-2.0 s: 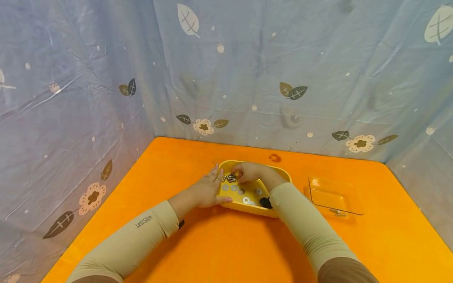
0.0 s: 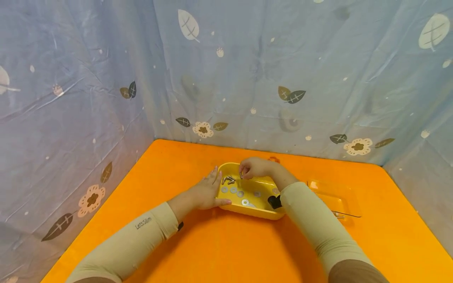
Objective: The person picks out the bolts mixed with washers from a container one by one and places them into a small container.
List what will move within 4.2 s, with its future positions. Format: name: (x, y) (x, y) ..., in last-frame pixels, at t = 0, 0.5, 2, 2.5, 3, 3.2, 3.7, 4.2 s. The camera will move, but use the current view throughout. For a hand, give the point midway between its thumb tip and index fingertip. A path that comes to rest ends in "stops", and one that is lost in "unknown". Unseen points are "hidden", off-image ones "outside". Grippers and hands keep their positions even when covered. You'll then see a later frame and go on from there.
small silver bolt: (241, 173) (252, 171) (311, 169) (328, 173) (332, 176) (326, 182) (314, 194) (314, 194)
right hand: (243, 177) (253, 173) (315, 172) (333, 175) (338, 177) (337, 178) (333, 172) (311, 161)

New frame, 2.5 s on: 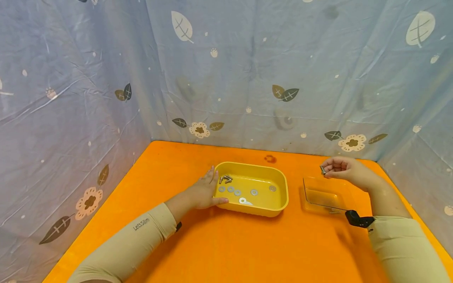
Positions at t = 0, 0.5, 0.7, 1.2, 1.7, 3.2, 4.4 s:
small silver bolt: (323, 170) (327, 172) (321, 178) (309, 191) stops
right hand: (327, 171) (332, 174) (332, 175) (327, 168) (306, 158) (232, 175) (237, 185)

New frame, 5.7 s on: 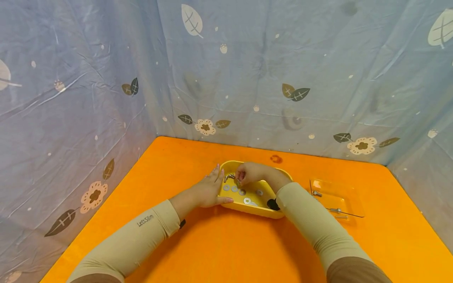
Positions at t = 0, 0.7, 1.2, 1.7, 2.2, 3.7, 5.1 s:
small silver bolt: (239, 179) (255, 172) (281, 167) (313, 168) (331, 177) (335, 210) hidden
right hand: (240, 184) (256, 175) (282, 170) (315, 171) (334, 180) (338, 176) (242, 173)

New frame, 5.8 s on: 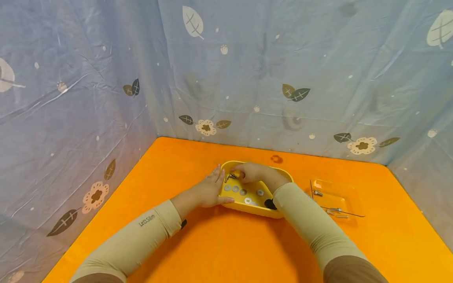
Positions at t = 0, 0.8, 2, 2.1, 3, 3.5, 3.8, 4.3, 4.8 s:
small silver bolt: hidden (235, 177) (243, 181) (243, 182) (241, 174) (245, 166) (249, 164) (273, 160) (307, 162)
right hand: (236, 177) (241, 181) (244, 185) (244, 186) (244, 179) (247, 171) (252, 168) (276, 162) (310, 165)

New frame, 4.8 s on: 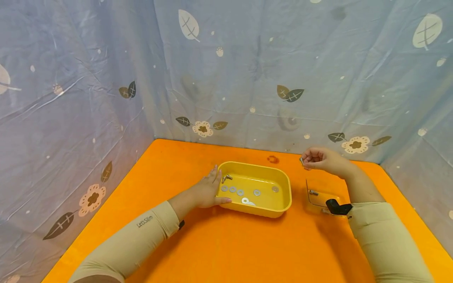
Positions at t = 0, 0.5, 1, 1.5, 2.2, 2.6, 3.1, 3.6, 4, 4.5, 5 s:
small silver bolt: (302, 161) (323, 168) (326, 210) (326, 210) hidden hidden hidden hidden hidden hidden hidden
right hand: (305, 164) (326, 170) (332, 175) (324, 170) (285, 161) (264, 162) (242, 166) (233, 175) (231, 177) (234, 179) (235, 185)

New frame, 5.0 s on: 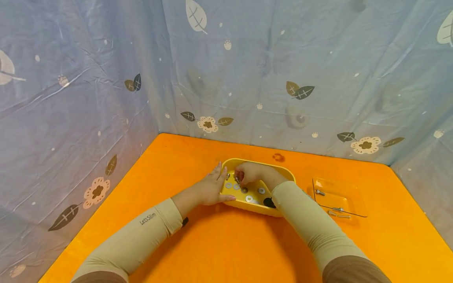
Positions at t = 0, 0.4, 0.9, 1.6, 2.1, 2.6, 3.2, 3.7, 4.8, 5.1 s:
small silver bolt: (239, 179) (239, 179) (240, 175) (249, 165) (259, 168) (288, 164) (327, 166) (343, 175) (330, 202) (330, 202)
right hand: (239, 183) (239, 183) (243, 181) (252, 169) (261, 172) (291, 168) (330, 169) (346, 177) (339, 173) (323, 166)

